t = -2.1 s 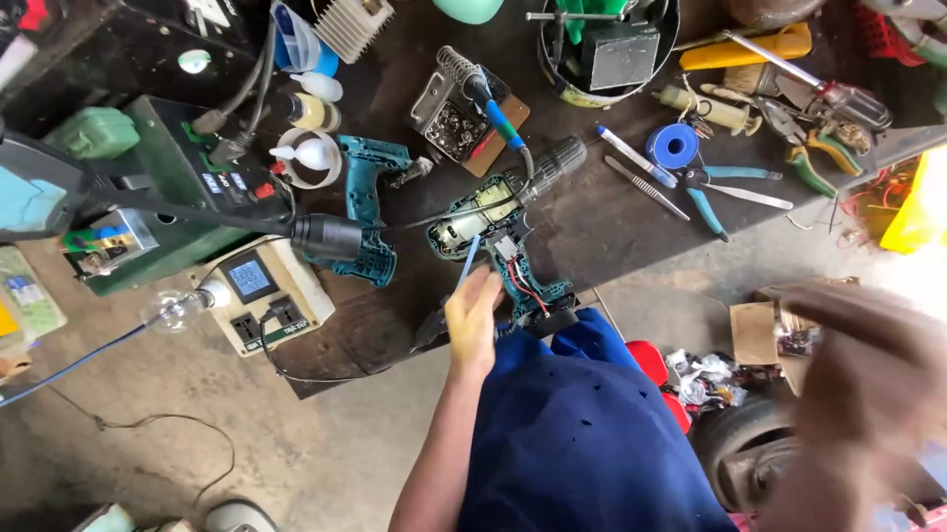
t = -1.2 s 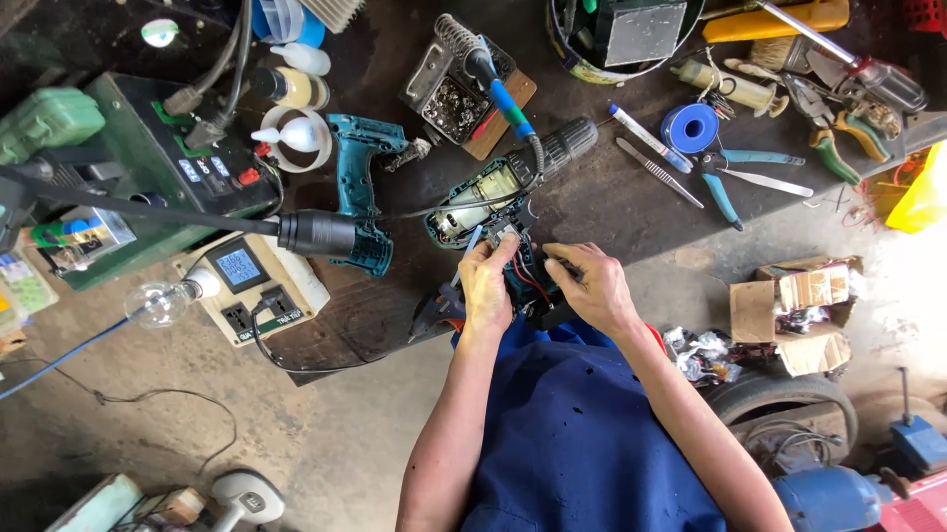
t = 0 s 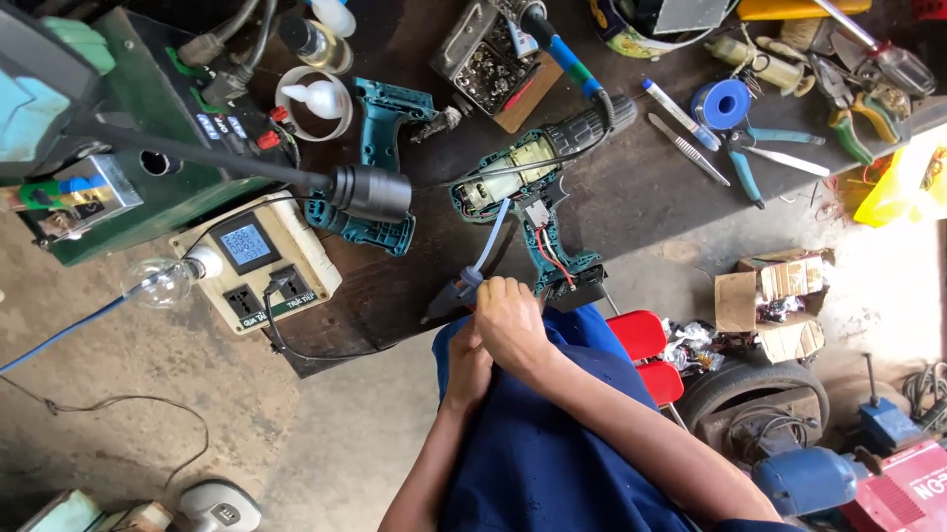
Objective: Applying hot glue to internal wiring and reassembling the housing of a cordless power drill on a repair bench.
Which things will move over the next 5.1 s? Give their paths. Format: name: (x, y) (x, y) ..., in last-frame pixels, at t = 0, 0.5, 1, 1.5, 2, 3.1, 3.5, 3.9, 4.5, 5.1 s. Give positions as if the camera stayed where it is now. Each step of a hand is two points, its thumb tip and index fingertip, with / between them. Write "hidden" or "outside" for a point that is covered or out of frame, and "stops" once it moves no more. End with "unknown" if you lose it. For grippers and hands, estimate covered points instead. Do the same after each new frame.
blue hot glue gun: (465, 291) (634, 307) (561, 278) (557, 270) (553, 272) stops
left hand: (494, 333)/(501, 312) (498, 276)/(512, 266) (511, 210)/(521, 208) (510, 216)/(524, 210) (507, 214)/(522, 208) (507, 214)/(520, 208) (507, 214)/(523, 207) (508, 216)/(524, 205) (510, 215)/(529, 207) (512, 217)/(531, 210)
right hand: (489, 305)/(491, 285) (594, 334)/(592, 337) (552, 290)/(569, 273) (547, 283)/(565, 272) stops

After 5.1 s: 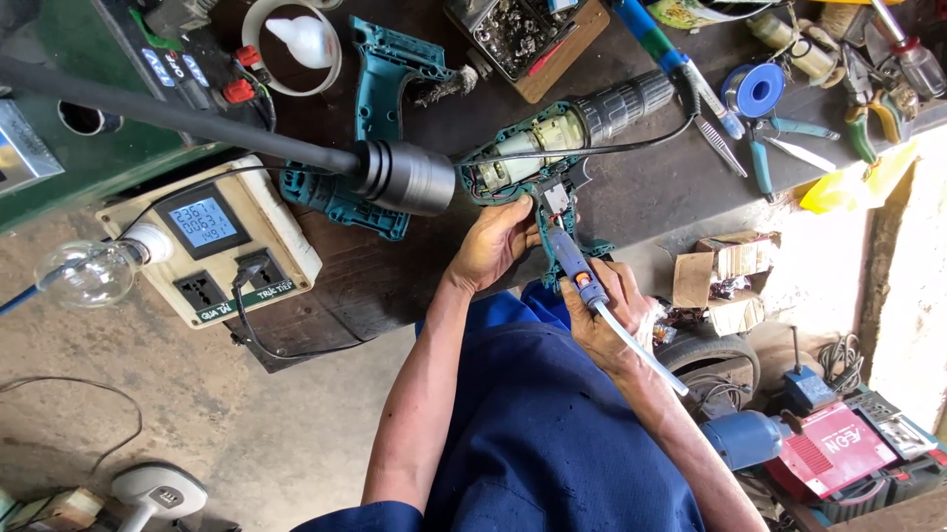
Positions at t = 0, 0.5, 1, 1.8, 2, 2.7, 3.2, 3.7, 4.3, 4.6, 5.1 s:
blue hot glue gun: (577, 270) (577, 270) (581, 270) (589, 272) (635, 257) (637, 243) (637, 242) (689, 241) (758, 300) (739, 291) (715, 328)
left hand: (533, 202)/(554, 194) (534, 202)/(554, 195) (534, 200)/(556, 194) (540, 199)/(561, 186) (536, 202)/(553, 191) (577, 193)/(574, 197) (576, 190)/(573, 200) (593, 193)/(585, 205) (499, 249)/(514, 266) (558, 196)/(543, 218) (524, 215)/(519, 217)
right hand: (565, 282)/(586, 264) (563, 283)/(585, 263) (568, 282)/(587, 263) (574, 282)/(594, 264) (609, 273)/(615, 267) (620, 255)/(626, 252) (621, 253)/(630, 241) (661, 258)/(654, 261) (758, 333)/(708, 296) (734, 319)/(683, 286) (718, 350)/(678, 316)

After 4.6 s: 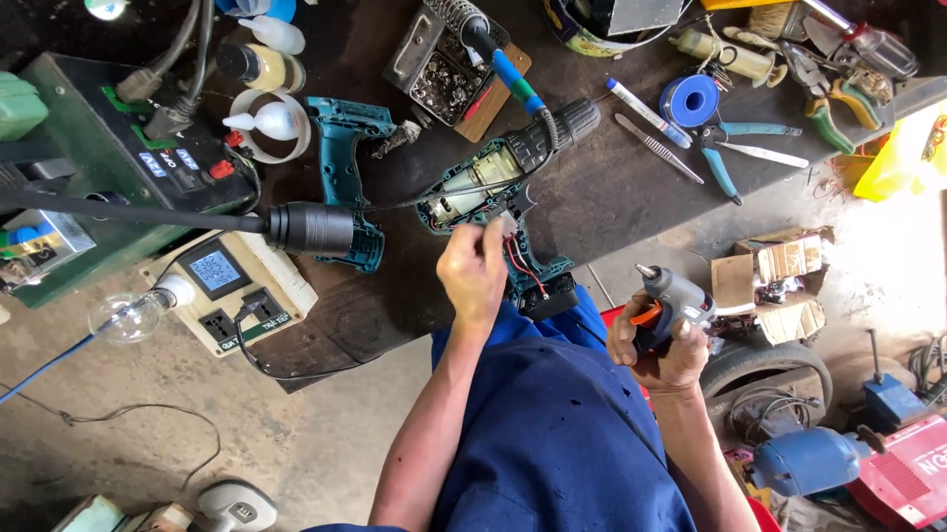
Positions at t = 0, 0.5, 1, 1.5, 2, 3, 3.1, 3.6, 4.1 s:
blue hot glue gun: (678, 301) (669, 339) (650, 346) (608, 358) (505, 361) (231, 442) (217, 477) (285, 358) (304, 347)
left hand: (501, 225)/(493, 246) (474, 245)/(475, 246) (480, 239)/(483, 246) (449, 262)/(461, 268) (472, 398)/(467, 370) (258, 464)/(244, 451) (237, 483)/(225, 466) (301, 388)/(303, 378) (344, 381)/(342, 372)
right hand: (682, 330)/(634, 299) (680, 361)/(640, 329) (658, 373)/(614, 344) (617, 384)/(576, 353) (502, 405)/(490, 374) (415, 437)/(413, 385) (419, 432)/(418, 380) (447, 410)/(449, 363) (587, 319)/(577, 321)

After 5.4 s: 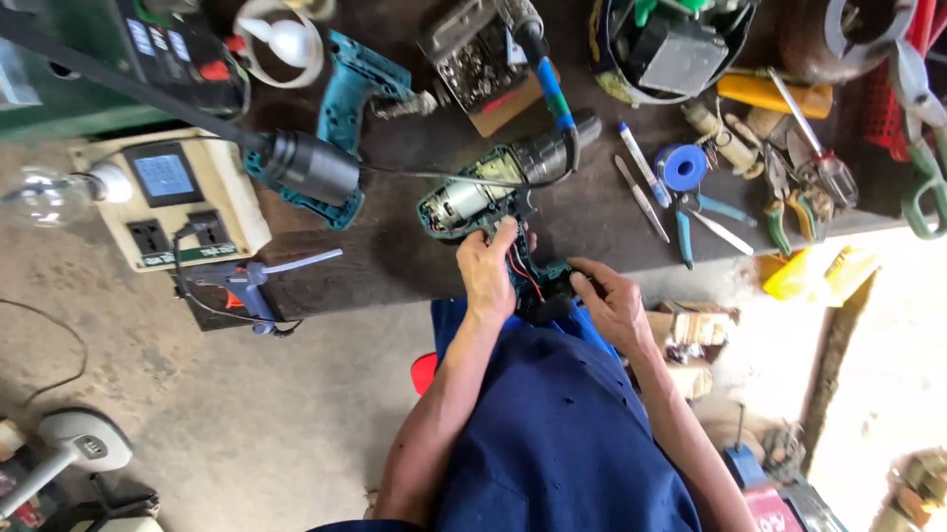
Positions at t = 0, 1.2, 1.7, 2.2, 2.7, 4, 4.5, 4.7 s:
opened teal cordless drill with motor and wiring: (503, 216) (499, 213) (503, 216) (500, 226) (487, 232) stops
left hand: (515, 219)/(517, 231) (503, 236)/(493, 238) (506, 185)/(499, 161) (488, 201)/(480, 172) (431, 167)/(432, 166) (543, 348)/(537, 329) (494, 300)/(492, 304) (491, 255)/(481, 248)
right hand: (574, 278)/(572, 262) (549, 314)/(566, 273) (549, 313)/(568, 272) (553, 317)/(573, 274) (579, 308)/(591, 271) (706, 313)/(671, 325) (688, 304)/(671, 319) (628, 306)/(615, 310)

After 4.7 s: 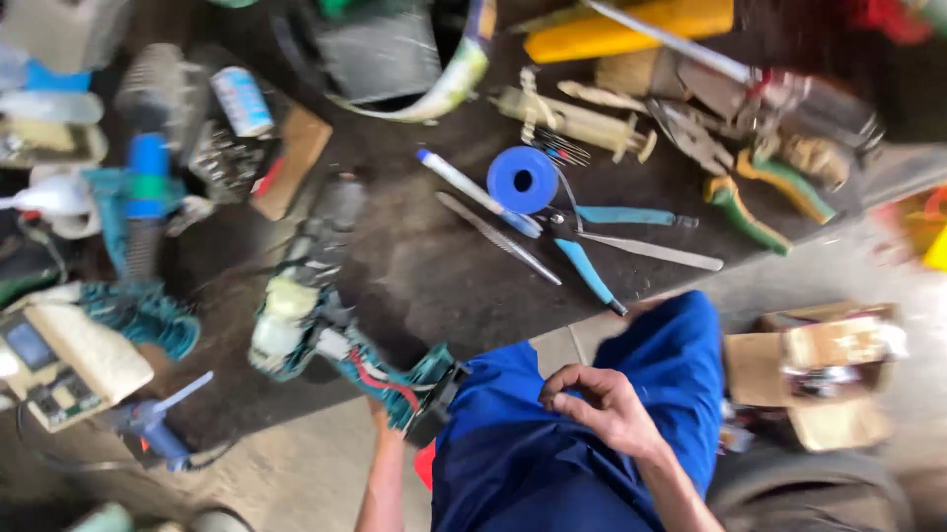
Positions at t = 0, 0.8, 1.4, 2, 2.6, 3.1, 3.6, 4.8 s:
opened teal cordless drill with motor and wiring: (323, 331) (323, 331) (323, 331) (323, 331) (315, 365) (310, 398) (310, 398) (291, 436)
red and black battery pack: hidden hidden (498, 509) (571, 476) (556, 494) outside (514, 506) (554, 454)
left hand: (422, 348)/(418, 340) (365, 355)/(315, 355) (477, 519)/outside (427, 530)/(395, 516) (380, 498)/(371, 464) outside/(386, 526) (425, 484)/(476, 446) outside/(393, 525)
right hand: (553, 402)/(548, 408) (603, 413)/(599, 401) (527, 494)/(503, 425) (597, 497)/(585, 424) (581, 511)/(586, 464) outside/(551, 486) (546, 516)/(526, 451) (589, 465)/(569, 397)

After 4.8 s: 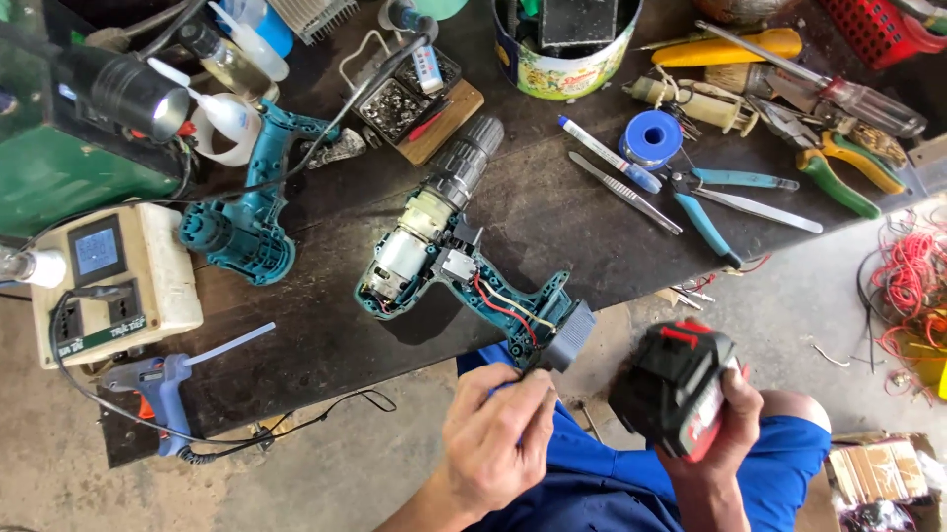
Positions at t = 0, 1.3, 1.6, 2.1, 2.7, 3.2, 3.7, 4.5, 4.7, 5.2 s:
red and black battery pack: (676, 389) (636, 375) (633, 376) (631, 378) (640, 369) (633, 361) (620, 350) (604, 359) (603, 359) (600, 366)
left hand: (543, 406)/(546, 375) (521, 386)/(497, 334) (535, 389)/(508, 319) (549, 394)/(502, 343) (560, 399)/(567, 343) (533, 363)/(548, 375) (526, 364)/(538, 371) (523, 356)/(563, 317) (532, 391)/(607, 278) (556, 391)/(590, 303)
right hand: (731, 377)/(689, 327) (672, 371)/(644, 329) (665, 373)/(643, 329) (660, 374)/(636, 322) (674, 363)/(638, 330) (664, 350)/(642, 317) (638, 342)/(641, 293) (618, 346)/(623, 293) (618, 353)/(630, 298) (608, 361)/(629, 308)

